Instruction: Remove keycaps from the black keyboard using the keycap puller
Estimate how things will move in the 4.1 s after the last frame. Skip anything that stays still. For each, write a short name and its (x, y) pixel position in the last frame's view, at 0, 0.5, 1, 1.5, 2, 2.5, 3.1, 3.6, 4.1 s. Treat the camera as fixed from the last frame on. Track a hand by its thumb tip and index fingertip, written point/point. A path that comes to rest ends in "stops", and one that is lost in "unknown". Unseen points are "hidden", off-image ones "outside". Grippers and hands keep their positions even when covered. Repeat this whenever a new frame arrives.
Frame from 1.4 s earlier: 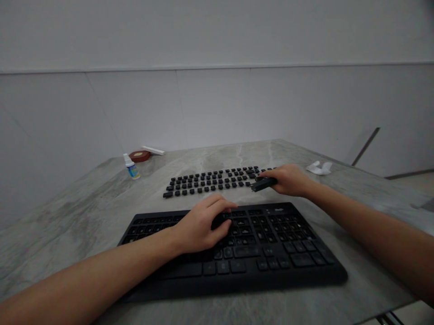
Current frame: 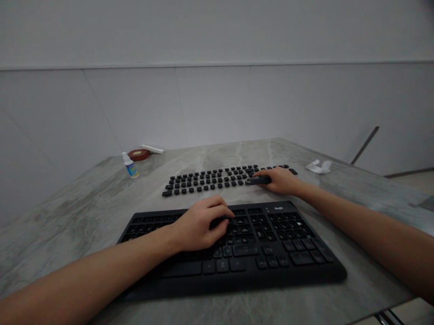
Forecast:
black keycap puller: (260, 181) (260, 180) (294, 169) (278, 209) (260, 191) (272, 193) (291, 185) (266, 164) (189, 296)
black keyboard: (225, 247) (225, 247) (225, 247) (225, 247) (225, 247) (225, 247) (246, 245) (257, 242) (254, 237)
left hand: (226, 221)/(236, 220) (226, 222)/(236, 221) (231, 248)/(243, 247) (226, 231)/(239, 226) (161, 216)/(160, 204) (149, 216)/(131, 236) (171, 221)/(157, 236) (163, 213)/(156, 232) (177, 270)/(177, 271)
right hand: (261, 183)/(253, 177) (261, 183)/(253, 177) (264, 167)/(258, 175) (253, 208)/(263, 216) (269, 195)/(267, 199) (278, 204)/(285, 209) (301, 196)/(303, 197) (247, 169)/(258, 178) (181, 272)/(185, 262)

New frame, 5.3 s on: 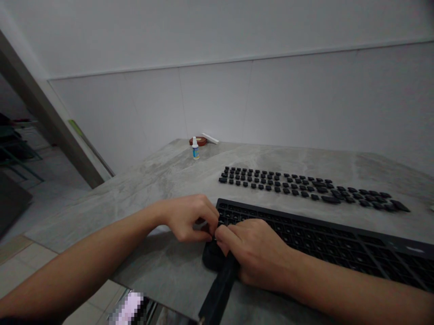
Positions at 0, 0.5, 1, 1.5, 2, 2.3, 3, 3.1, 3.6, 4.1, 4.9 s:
black keycap puller: (220, 291) (249, 292) (239, 289) (235, 282) (231, 242) (235, 235) (222, 225) (220, 226) (221, 229) (225, 225) (253, 225)
wide black keycap: (217, 237) (217, 237) (217, 237) (217, 237) hidden hidden hidden hidden hidden hidden (228, 223)
left hand: (207, 237)/(203, 243) (209, 230)/(208, 238) (210, 230)/(209, 237) (216, 228)/(214, 230) (219, 228)/(217, 230) (217, 227)/(216, 232) (223, 244)/(223, 239) (224, 243)/(221, 239) (222, 243)/(216, 242) (227, 240)/(229, 243) (226, 228)/(231, 234)
right hand: (231, 253)/(223, 250) (225, 255)/(232, 257) (222, 256)/(227, 254) (223, 255)/(227, 253) (228, 247)/(235, 253) (228, 242)/(240, 250) (219, 236)/(232, 246) (218, 235)/(230, 246) (222, 236)/(234, 248) (225, 234)/(239, 245) (237, 224)/(258, 238)

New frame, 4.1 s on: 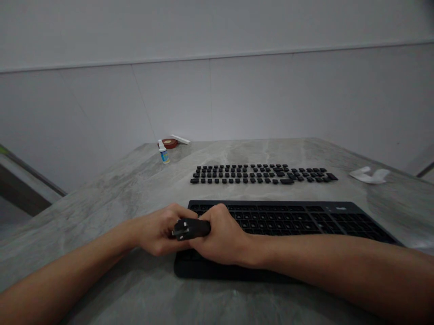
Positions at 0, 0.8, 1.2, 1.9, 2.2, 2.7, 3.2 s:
black keycap puller: (193, 228) (217, 222) (225, 196) (236, 181) (241, 183) (210, 230) (218, 218)
wide black keycap: hidden (199, 225) (200, 219) (200, 220) (191, 212) (188, 200) (180, 198)
left hand: (195, 244)/(198, 247) (194, 232)/(199, 237) (196, 223)/(205, 220) (198, 224)/(203, 220) (197, 217)/(203, 201) (190, 191)/(192, 190) (184, 191)/(186, 193)
right hand: (194, 238)/(207, 246) (203, 225)/(223, 234) (204, 206)/(221, 218) (208, 190)/(217, 208) (211, 187)/(219, 208) (211, 223)/(194, 223) (216, 216)/(197, 211)

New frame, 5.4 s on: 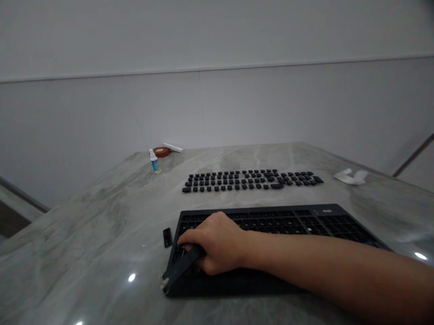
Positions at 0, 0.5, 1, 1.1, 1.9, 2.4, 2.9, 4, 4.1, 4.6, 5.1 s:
black keycap puller: (183, 267) (183, 264) (201, 255) (204, 248) (202, 244) (203, 243) (200, 241) (200, 239) (200, 239) (198, 246) (195, 253)
metal stabilizer wire: (183, 253) (184, 249) (184, 251) (184, 251) hidden hidden (185, 232) (187, 231) (187, 231) (185, 235) (185, 238)
right hand: (195, 259)/(179, 246) (194, 260)/(179, 243) (203, 249)/(191, 243) (209, 243)/(195, 240) (206, 238)/(195, 238) (206, 239)/(195, 238) (196, 236)/(190, 233) (201, 235)/(193, 232) (199, 235)/(193, 232) (197, 240)/(193, 238) (194, 243)/(192, 242)

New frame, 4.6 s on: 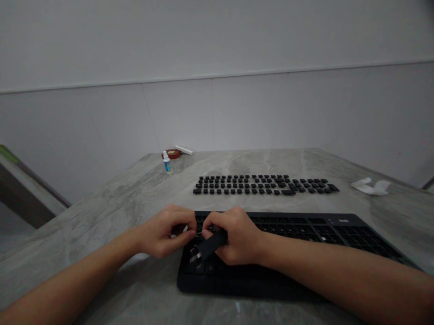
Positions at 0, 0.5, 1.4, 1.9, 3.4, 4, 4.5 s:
black keycap puller: (210, 246) (207, 252) (207, 254) (206, 255) (209, 241) (219, 215) (214, 227)
metal stabilizer wire: (199, 234) (199, 236) (199, 237) (198, 238) (198, 232) (203, 215) (201, 223)
left hand: (194, 233)/(189, 239) (194, 235)/(189, 241) (195, 235)/(189, 241) (194, 236)/(190, 242) (197, 229)/(191, 235) (194, 219)/(199, 219) (194, 220)/(197, 224)
right hand: (210, 239)/(206, 237) (207, 242)/(205, 241) (206, 242)/(205, 241) (207, 244)/(205, 241) (213, 243)/(204, 240) (208, 222)/(218, 228) (213, 233)/(207, 231)

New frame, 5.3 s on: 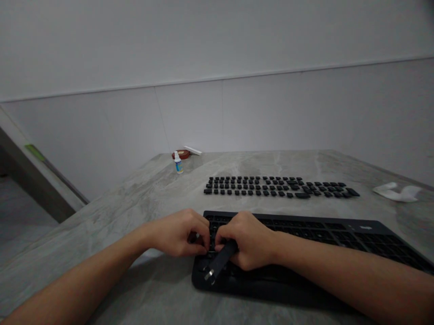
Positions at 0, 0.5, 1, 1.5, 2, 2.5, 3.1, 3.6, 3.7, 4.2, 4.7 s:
black keycap puller: (221, 261) (232, 286) (233, 285) (233, 282) (234, 285) (234, 286) (233, 284) (233, 285) (234, 285) (235, 270) (236, 270)
left hand: (206, 252)/(207, 258) (205, 250)/(207, 259) (202, 250)/(201, 256) (202, 248)/(204, 255) (199, 249)/(198, 257) (200, 250)/(196, 261) (202, 254)/(201, 263) (202, 254)/(200, 263) (202, 255)/(200, 264) (187, 218)/(191, 221) (189, 236)/(195, 234)
right hand: (228, 254)/(219, 252) (238, 267)/(224, 260) (238, 268)/(225, 258) (237, 268)/(224, 257) (238, 268)/(223, 258) (240, 273)/(222, 264) (238, 272)/(217, 264) (239, 271)/(218, 265) (239, 272)/(217, 264) (237, 259)/(223, 256) (236, 256)/(223, 256)

